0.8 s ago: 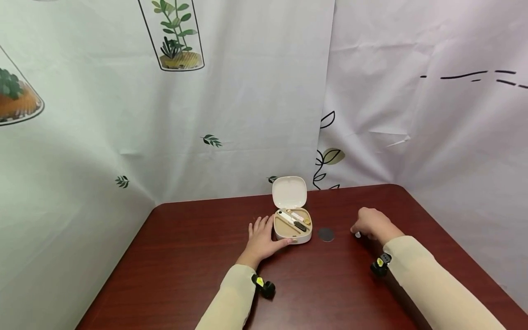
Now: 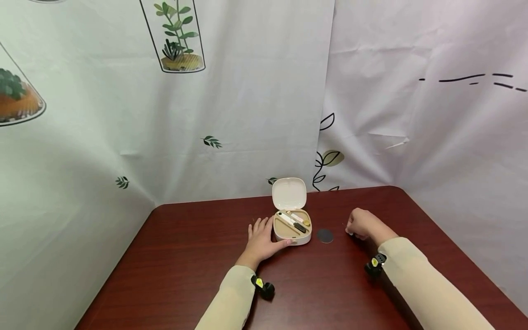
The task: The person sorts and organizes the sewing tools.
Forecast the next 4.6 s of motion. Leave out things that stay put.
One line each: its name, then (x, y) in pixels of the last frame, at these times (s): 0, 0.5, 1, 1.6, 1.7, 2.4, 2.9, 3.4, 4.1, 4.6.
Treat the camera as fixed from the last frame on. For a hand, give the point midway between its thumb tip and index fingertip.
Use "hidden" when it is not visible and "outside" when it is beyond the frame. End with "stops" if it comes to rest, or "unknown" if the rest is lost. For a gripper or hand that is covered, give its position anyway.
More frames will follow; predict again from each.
small needle threader: (336, 223) (323, 215) (310, 216) (303, 215) stops
right hand: (349, 234) (321, 217) (307, 217) (303, 218) (303, 219) (303, 217) (308, 210) (319, 235) (325, 240) (327, 228)

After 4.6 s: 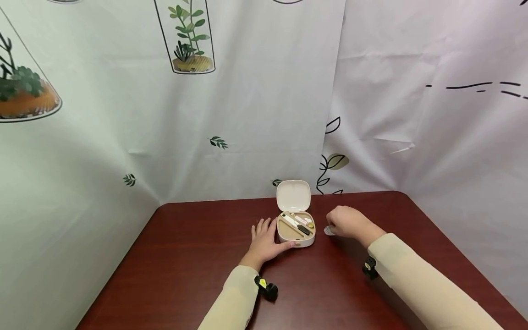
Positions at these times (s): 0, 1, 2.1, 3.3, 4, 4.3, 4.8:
round flat needle case: (330, 230) (302, 222) (289, 231) stops
right hand: (332, 231) (301, 218) (290, 227) (312, 184) (305, 187) (304, 186) (303, 192)

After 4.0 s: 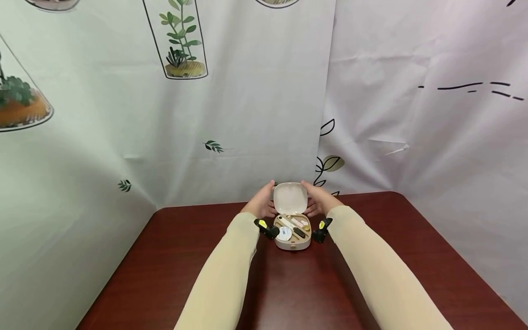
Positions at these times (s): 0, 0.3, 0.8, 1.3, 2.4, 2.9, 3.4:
white hinged sewing box: (293, 229) (293, 227) (293, 230) (295, 230) (294, 224) (293, 223) (293, 218)
left hand: (272, 185) (271, 187) (271, 200) (277, 205) (281, 216) (282, 222) (282, 217)
right hand: (301, 189) (300, 188) (298, 195) (299, 201) (298, 217) (297, 224) (297, 219)

